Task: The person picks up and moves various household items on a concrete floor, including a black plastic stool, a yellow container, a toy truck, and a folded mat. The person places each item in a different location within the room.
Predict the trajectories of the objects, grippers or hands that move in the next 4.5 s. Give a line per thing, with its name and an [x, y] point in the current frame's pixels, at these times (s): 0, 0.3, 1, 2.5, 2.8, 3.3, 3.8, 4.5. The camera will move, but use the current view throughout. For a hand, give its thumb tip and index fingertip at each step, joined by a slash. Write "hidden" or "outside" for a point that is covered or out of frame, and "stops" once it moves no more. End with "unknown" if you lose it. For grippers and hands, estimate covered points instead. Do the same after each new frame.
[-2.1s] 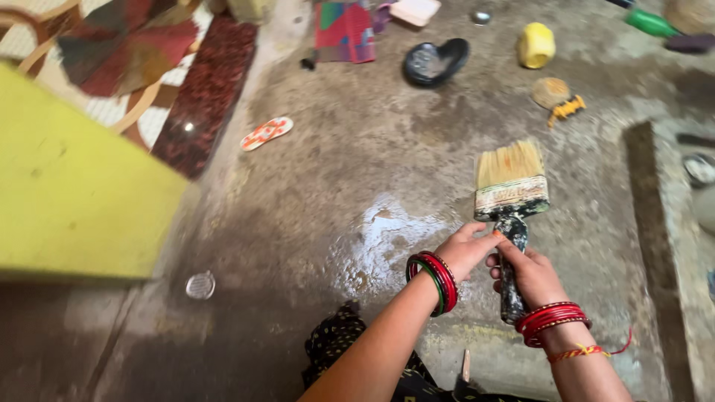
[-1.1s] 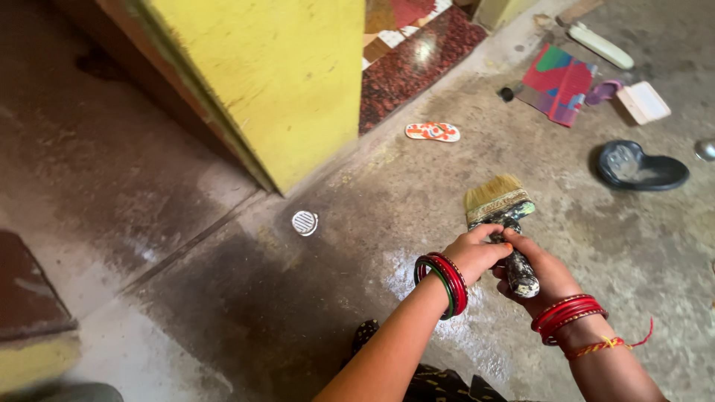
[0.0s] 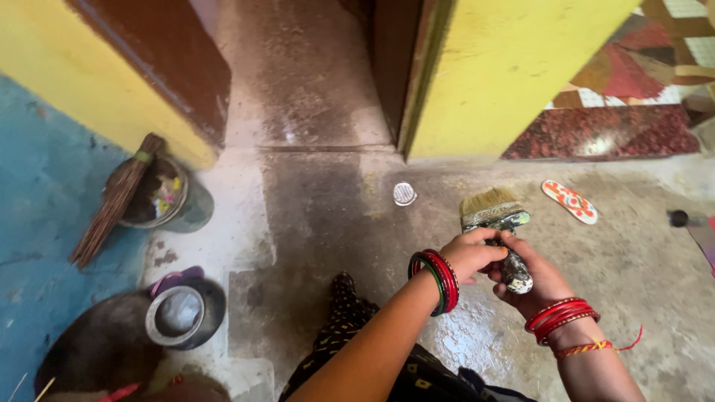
wide paintbrush with black handle: [499, 230] [434, 179] [339, 73] [385, 110] [386, 97] [375, 97] [376, 84] [321, 103]
left hand: [505, 251]/[504, 237] [469, 220]/[469, 205] [415, 155]/[420, 151] [432, 155]/[434, 163] [429, 149]/[427, 157] [417, 122]/[420, 135] [420, 128]/[418, 141] [407, 119]/[404, 126]
right hand: [510, 234]/[497, 246] [468, 199]/[458, 211] [415, 140]/[412, 150] [431, 148]/[434, 152] [426, 141]/[433, 138] [422, 137]/[425, 132] [423, 130]/[426, 118] [405, 118]/[409, 112]

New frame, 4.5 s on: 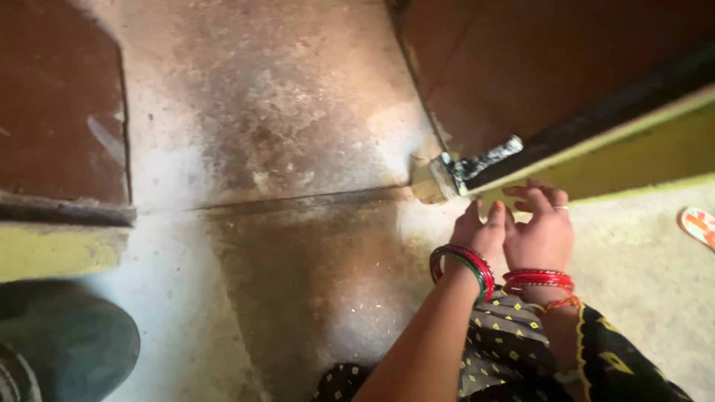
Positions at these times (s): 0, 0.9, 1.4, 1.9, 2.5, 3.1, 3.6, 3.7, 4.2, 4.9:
left hand: [501, 203]/[479, 199] [701, 389]/[601, 294] outside unknown
right hand: [502, 208]/[508, 192] [706, 389]/outside outside unknown

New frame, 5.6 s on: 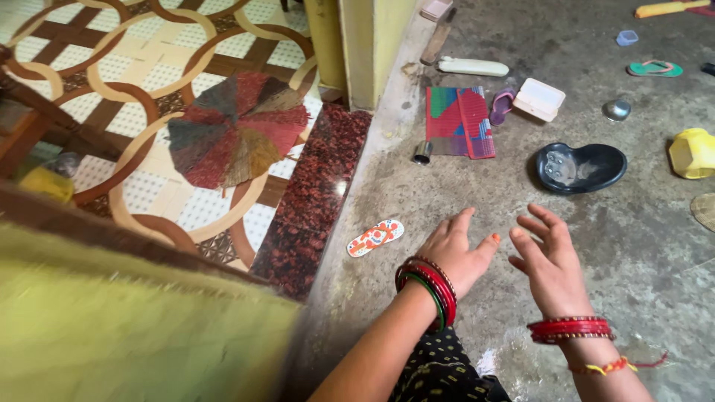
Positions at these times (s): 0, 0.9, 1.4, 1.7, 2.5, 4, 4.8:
black plastic stool seat: [580, 169] [580, 169] [580, 169] [580, 169] [580, 169] [536, 173] [572, 123]
left hand: [496, 239]/[466, 207] [517, 120]/[498, 112] [527, 108]/[515, 104] [545, 99]/[533, 97] [565, 117]/[553, 116] [547, 171]/[541, 171] [556, 135]/[554, 131]
right hand: [518, 233]/[532, 206] [548, 135]/[575, 131] [548, 121]/[577, 121] [566, 119]/[591, 123] [575, 149]/[598, 157] [551, 181]/[565, 192] [581, 142]/[588, 155]

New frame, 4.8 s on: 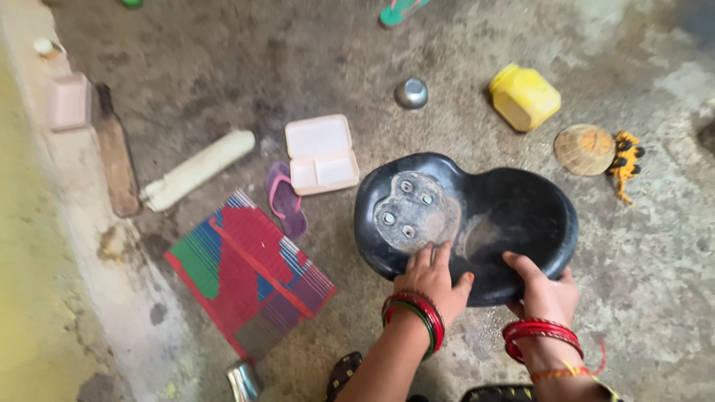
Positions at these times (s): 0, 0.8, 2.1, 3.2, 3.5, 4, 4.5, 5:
black plastic stool seat: [466, 227] [625, 256] outside outside outside hidden hidden hidden
left hand: [468, 277]/[444, 242] outside/[552, 300] outside outside outside unknown
right hand: [511, 254]/[532, 256] outside outside unknown

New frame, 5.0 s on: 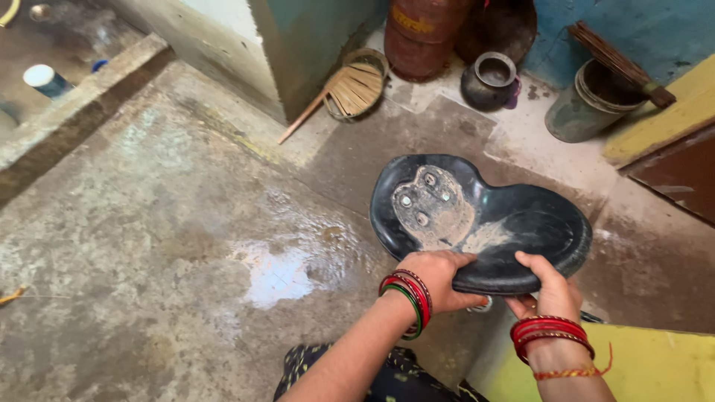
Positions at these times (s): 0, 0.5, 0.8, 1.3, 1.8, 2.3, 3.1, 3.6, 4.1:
black plastic stool seat: [480, 226] [507, 177] [513, 151] [514, 122] [547, 98] [548, 94] [533, 100] [517, 109] [504, 110]
left hand: [483, 306]/[469, 257] [511, 240]/[494, 208] [517, 204]/[504, 178] [522, 163]/[505, 146] [558, 136]/[537, 124] [562, 127]/[539, 117] [544, 133]/[524, 124] [525, 144]/[507, 131] [508, 143]/[493, 132]
right hand: [525, 253]/[538, 252] [547, 198]/[560, 197] [547, 166]/[560, 171] [546, 129]/[555, 136] [575, 102]/[582, 107] [577, 97]/[585, 102] [558, 104]/[568, 108] [539, 113]/[550, 113] [521, 114]/[532, 115]

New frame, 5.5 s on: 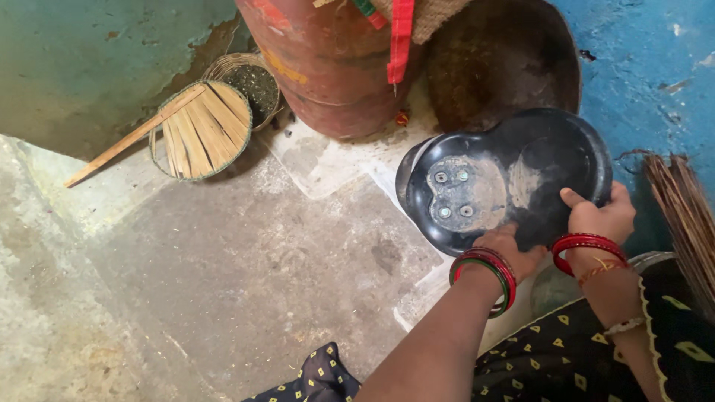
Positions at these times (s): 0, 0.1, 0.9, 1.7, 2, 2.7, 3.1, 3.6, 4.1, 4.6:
black plastic stool seat: [508, 183] [515, 180] [529, 171] [525, 161] [530, 163] [424, 187] [396, 199] [394, 194] [418, 162] [435, 146]
left hand: [546, 250]/[509, 222] [548, 242]/[511, 216] [557, 225]/[521, 203] [549, 208]/[512, 196] [524, 218]/[489, 205] [464, 225]/[434, 214] [450, 224]/[426, 218] [437, 221]/[422, 217] [454, 232]/[434, 209] [457, 222]/[436, 198]
right hand: [565, 192]/[596, 180] [575, 195]/[601, 184] [576, 178]/[616, 158] [578, 161]/[617, 149] [590, 175]/[630, 167] [480, 204]/[514, 196] [447, 208]/[476, 200] [444, 199]/[469, 187] [479, 185]/[491, 180] [487, 174]/[488, 172]

